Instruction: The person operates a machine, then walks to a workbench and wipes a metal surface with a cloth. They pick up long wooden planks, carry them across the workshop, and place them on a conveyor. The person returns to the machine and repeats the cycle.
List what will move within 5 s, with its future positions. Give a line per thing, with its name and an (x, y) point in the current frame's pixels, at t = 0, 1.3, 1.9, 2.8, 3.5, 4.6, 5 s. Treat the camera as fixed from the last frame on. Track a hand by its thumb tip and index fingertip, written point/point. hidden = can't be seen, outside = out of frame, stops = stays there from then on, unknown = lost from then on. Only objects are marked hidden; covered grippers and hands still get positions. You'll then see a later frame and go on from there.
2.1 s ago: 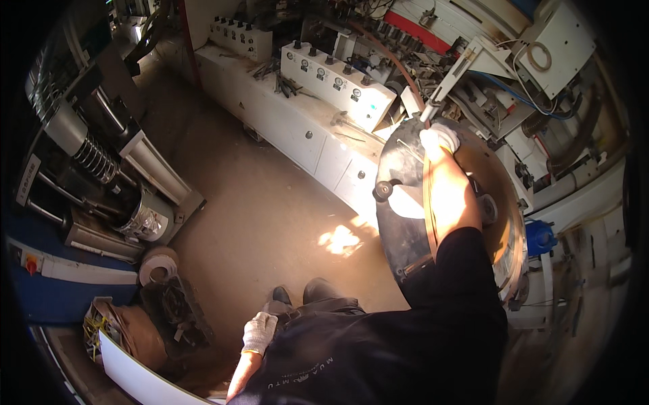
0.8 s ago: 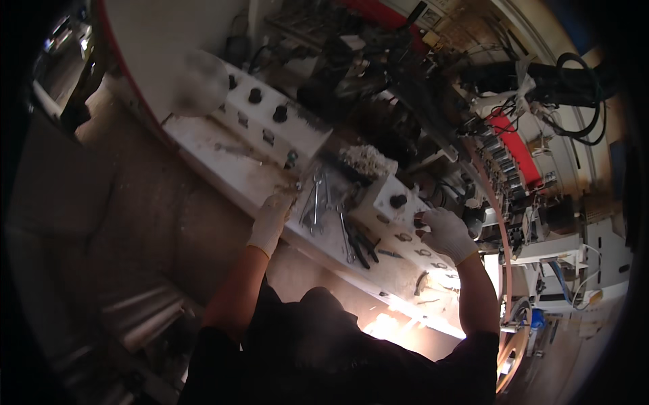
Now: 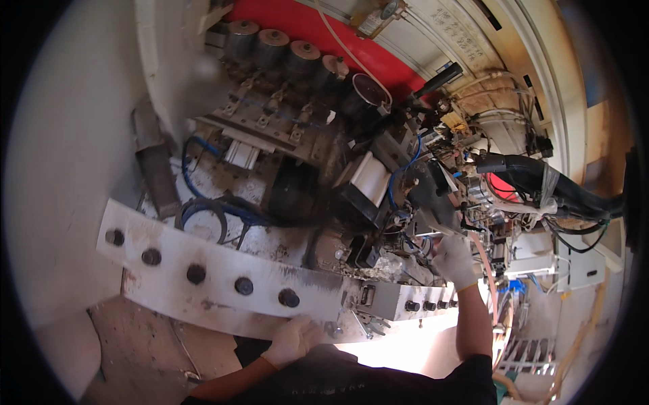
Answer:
left hand: (305, 319)/(312, 319) (306, 338)/(309, 332) (311, 342)/(311, 337) (307, 344)/(310, 339) (292, 328)/(287, 330) (415, 349)/(412, 351) (446, 346)/(443, 347)
right hand: (435, 251)/(440, 248) (460, 209)/(463, 211) (458, 206)/(461, 206) (459, 209)/(464, 210) (432, 278)/(434, 273) (443, 389)/(446, 386) (480, 368)/(484, 365)

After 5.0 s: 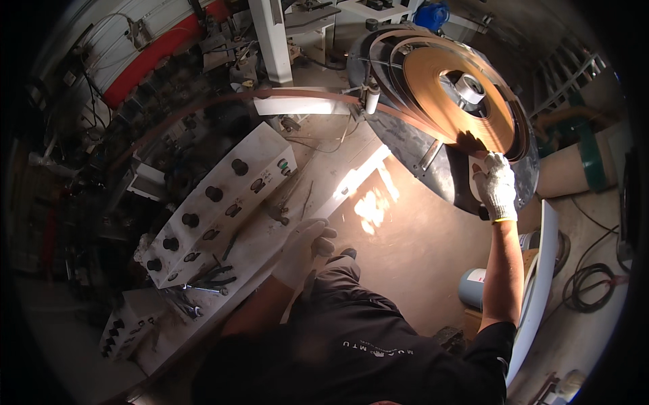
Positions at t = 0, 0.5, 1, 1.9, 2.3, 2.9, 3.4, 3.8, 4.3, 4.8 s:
roll of brown edge banding tape: (458, 93) (463, 102) (476, 109) (458, 102) (458, 102) hidden hidden hidden hidden hidden
left hand: (317, 225)/(327, 224) (416, 192)/(414, 177) (481, 174)/(476, 157) (543, 174)/(544, 158) (554, 148)/(551, 138) (556, 101)/(554, 101) (542, 87)/(540, 84) (545, 75)/(542, 74) (540, 61)/(537, 60) (541, 51)/(539, 51)
right hand: (478, 170)/(479, 158) (490, 196)/(492, 189) (531, 192)/(532, 181) (541, 153)/(541, 143) (550, 139)/(551, 130) (537, 96)/(534, 95) (538, 102)/(534, 101) (538, 113)/(537, 115) (537, 95)/(536, 96) (539, 85)/(538, 87)

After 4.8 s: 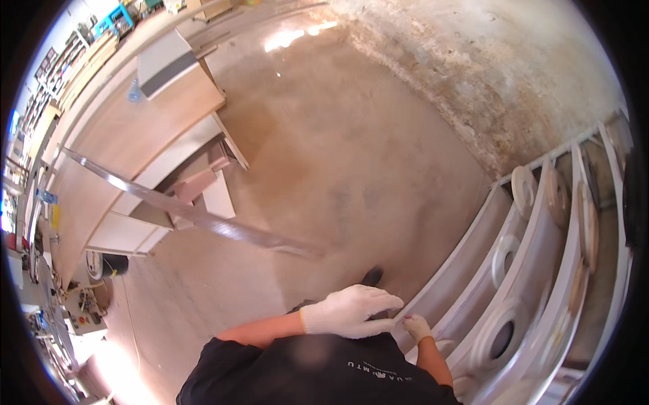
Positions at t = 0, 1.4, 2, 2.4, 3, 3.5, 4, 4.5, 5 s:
left hand: (386, 323)/(395, 303) (371, 6)/(366, 7) outside outside outside (192, 9)/(190, 14) (137, 41)/(135, 46) (99, 85)/(97, 89) (55, 139)/(52, 143)
right hand: (404, 319)/(404, 318) (385, 31)/(382, 33) outside outside (257, 1)/(256, 4) (187, 25)/(187, 28) (149, 53)/(149, 56) (98, 100)/(99, 103) (65, 149)/(66, 153)

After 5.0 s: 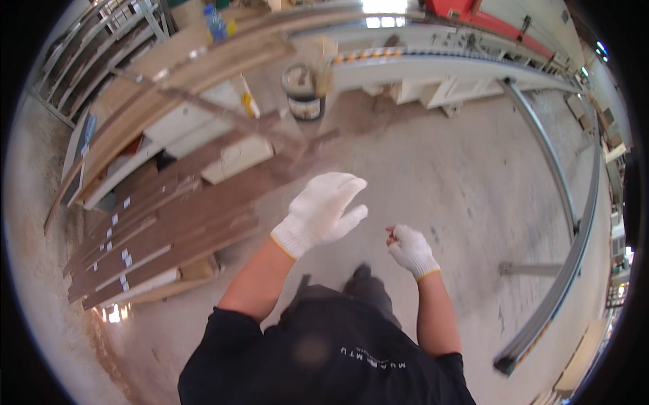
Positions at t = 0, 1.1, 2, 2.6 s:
long brown wooden plank: (182, 79) (324, 26) (318, 34) (307, 32)
left hand: (360, 206)/(360, 181) (263, 39)/(253, 32) (228, 74)/(212, 52) (228, 74)/(216, 51)
right hand: (391, 242)/(389, 234) (368, 20)/(367, 20) (361, 19)/(354, 11) (361, 17)/(353, 9)

